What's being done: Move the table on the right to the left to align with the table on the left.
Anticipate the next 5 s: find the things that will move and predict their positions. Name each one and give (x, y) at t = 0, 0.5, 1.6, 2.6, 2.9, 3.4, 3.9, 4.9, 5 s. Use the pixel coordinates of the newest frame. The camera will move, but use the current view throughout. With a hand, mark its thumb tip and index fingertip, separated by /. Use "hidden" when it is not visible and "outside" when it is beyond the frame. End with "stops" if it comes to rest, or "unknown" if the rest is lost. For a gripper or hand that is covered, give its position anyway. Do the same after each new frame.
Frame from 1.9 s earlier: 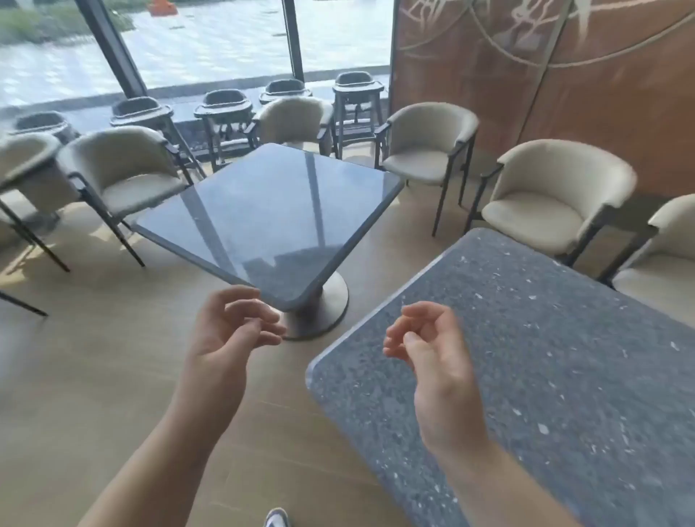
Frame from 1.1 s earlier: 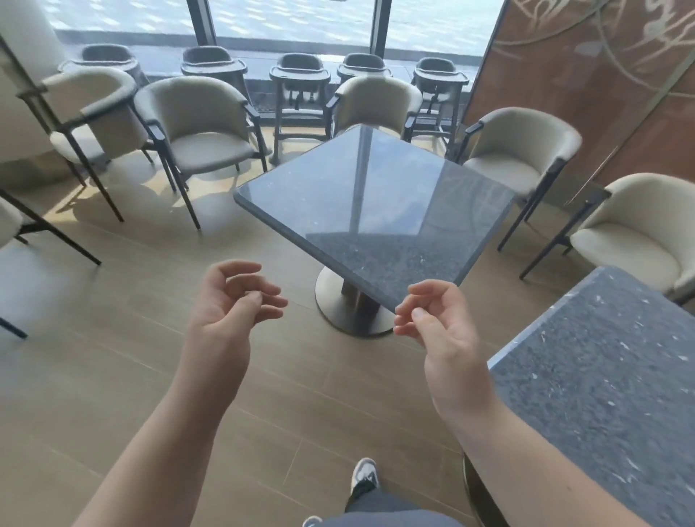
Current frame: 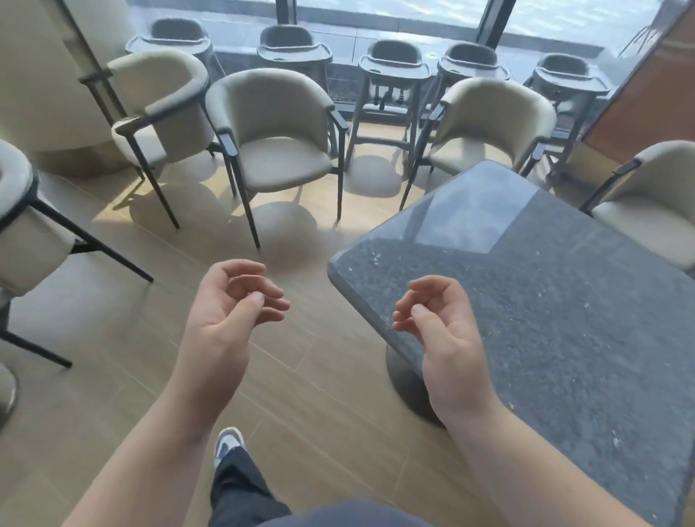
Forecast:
left hand: (253, 294)/(262, 272) (150, 126)/(163, 115) (380, 30)/(389, 25) (550, 24)/(561, 18) (600, 38)/(611, 33) (658, 74)/(667, 70) (640, 93)/(646, 95) outside outside
right hand: (415, 311)/(407, 293) (247, 143)/(249, 133) (415, 51)/(419, 45) (575, 43)/(582, 39) (610, 55)/(619, 53) (624, 72)/(635, 72) (593, 95)/(606, 94) outside outside

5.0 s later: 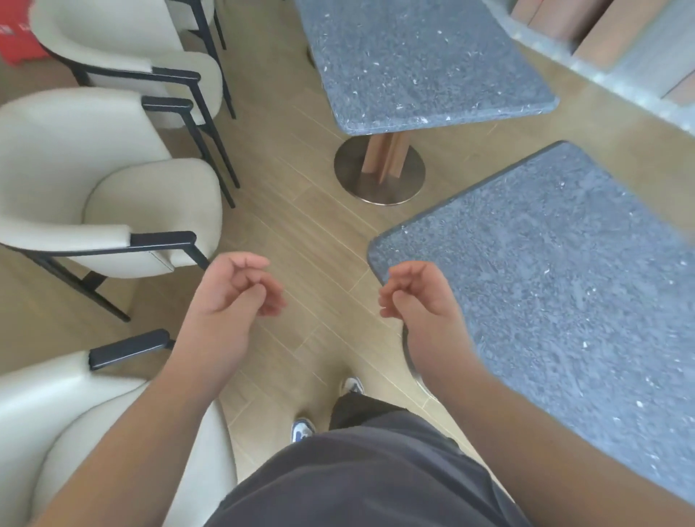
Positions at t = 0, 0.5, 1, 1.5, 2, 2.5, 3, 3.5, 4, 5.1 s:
square dark gray stone-top pedestal table: (570, 304) (570, 304) (570, 304) (570, 304) (570, 304) (570, 304) (570, 304) (570, 304) (570, 304) (550, 288)
left hand: (253, 290)/(268, 269) (266, 130)/(280, 109) (319, 43)/(332, 32) (381, 23)/(395, 14) (395, 162)/(405, 167) (394, 242)/(388, 251) (396, 252)/(387, 264) (396, 251)/(388, 261) (396, 199)/(390, 210) (395, 159)/(398, 165)
right hand: (396, 301)/(387, 278) (372, 157)/(367, 134) (399, 94)/(397, 71) (407, 62)/(417, 55) (388, 211)/(400, 205) (391, 264)/(381, 270) (398, 268)/(388, 277) (399, 265)/(385, 266) (395, 211)/(384, 219) (391, 169)/(383, 176)

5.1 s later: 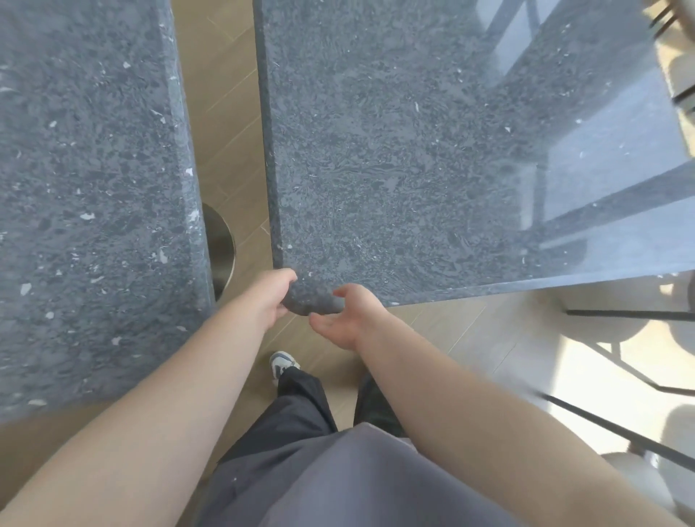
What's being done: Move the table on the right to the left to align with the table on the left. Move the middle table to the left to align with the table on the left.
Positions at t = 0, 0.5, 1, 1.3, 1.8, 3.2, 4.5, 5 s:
square dark gray stone-top pedestal table: (462, 103) (442, 104) stops
left hand: (294, 281)/(299, 275) (313, 249)/(329, 242) (512, 266)/(551, 260) outside outside outside outside outside
right hand: (327, 295)/(321, 303) (447, 277)/(435, 272) (648, 388)/(645, 352) outside outside outside outside outside

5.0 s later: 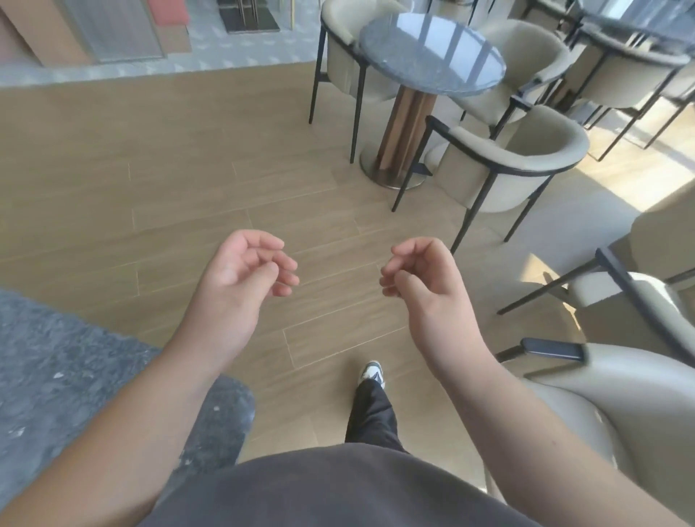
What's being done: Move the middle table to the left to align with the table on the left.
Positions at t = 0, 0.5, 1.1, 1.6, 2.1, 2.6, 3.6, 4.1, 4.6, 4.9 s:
square dark gray stone-top pedestal table: (60, 407) (60, 407) (60, 407) (60, 407) (60, 407) (60, 407) (60, 407) (60, 407) (60, 407) outside
left hand: (264, 271)/(280, 251) (276, 136)/(283, 114) (110, 64)/(106, 46) outside outside outside outside outside outside outside
right hand: (403, 279)/(393, 256) (371, 114)/(358, 99) (201, 43)/(181, 25) (82, 9)/outside outside outside outside outside outside outside

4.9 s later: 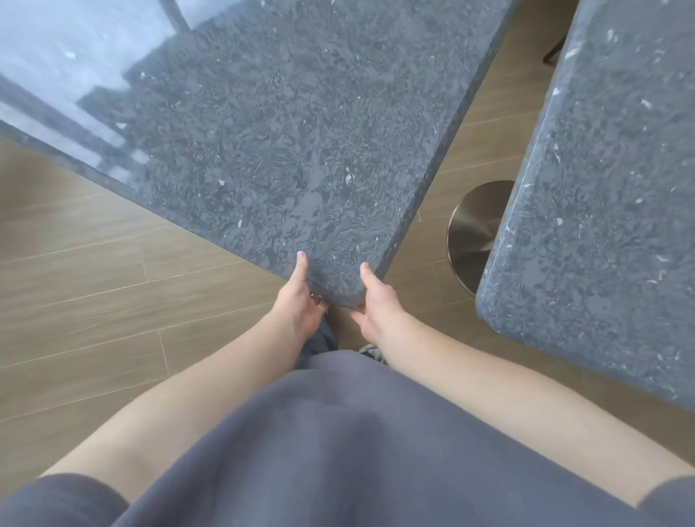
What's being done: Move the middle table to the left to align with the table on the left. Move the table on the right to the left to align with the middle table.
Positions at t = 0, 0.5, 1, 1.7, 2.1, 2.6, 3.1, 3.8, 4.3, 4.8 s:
square dark gray stone-top pedestal table: (255, 65) (274, 68) (283, 69) (294, 64) (308, 63) (327, 61) (333, 59) outside stops
left hand: (308, 251)/(324, 261) (303, 250)/(322, 261) (304, 249)/(320, 254) (331, 246)/(351, 252) (364, 245)/(378, 250) (400, 236)/(416, 240) (413, 234)/(427, 239) (434, 264)/(415, 271) (383, 259)/(387, 242) outside
right hand: (357, 262)/(358, 274) (360, 266)/(352, 269) (359, 266)/(347, 273) (387, 261)/(374, 267) (417, 253)/(405, 261) (452, 241)/(438, 251) (463, 236)/(447, 247) (495, 252)/(482, 243) (514, 234)/(501, 217) (59, 351)/outside

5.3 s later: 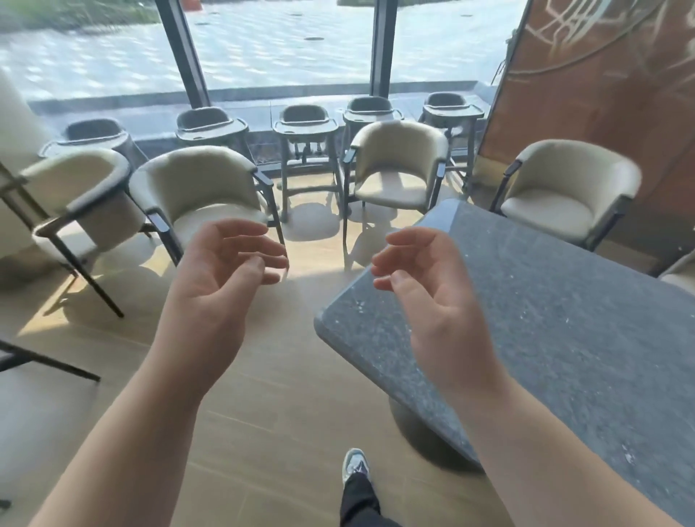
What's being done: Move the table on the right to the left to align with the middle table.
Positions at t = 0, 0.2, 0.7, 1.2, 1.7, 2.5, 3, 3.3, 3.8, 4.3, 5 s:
left hand: (256, 259)/(265, 233) (246, 211)/(254, 189) (180, 133)/(183, 119) (128, 67)/(129, 50) (211, 58)/(213, 44) (341, 66)/(346, 57) (377, 54)/(383, 48) (409, 59)/(415, 52) (490, 60)/(498, 55) (551, 80)/(560, 73) (617, 91)/(629, 87)
right hand: (397, 277)/(389, 246) (372, 221)/(364, 194) (282, 132)/(274, 112) (199, 72)/(193, 54) (263, 64)/(259, 48) (377, 73)/(378, 62) (399, 60)/(401, 53) (430, 68)/(435, 60) (506, 77)/(514, 68) (552, 99)/(565, 90) (601, 100)/(617, 91)

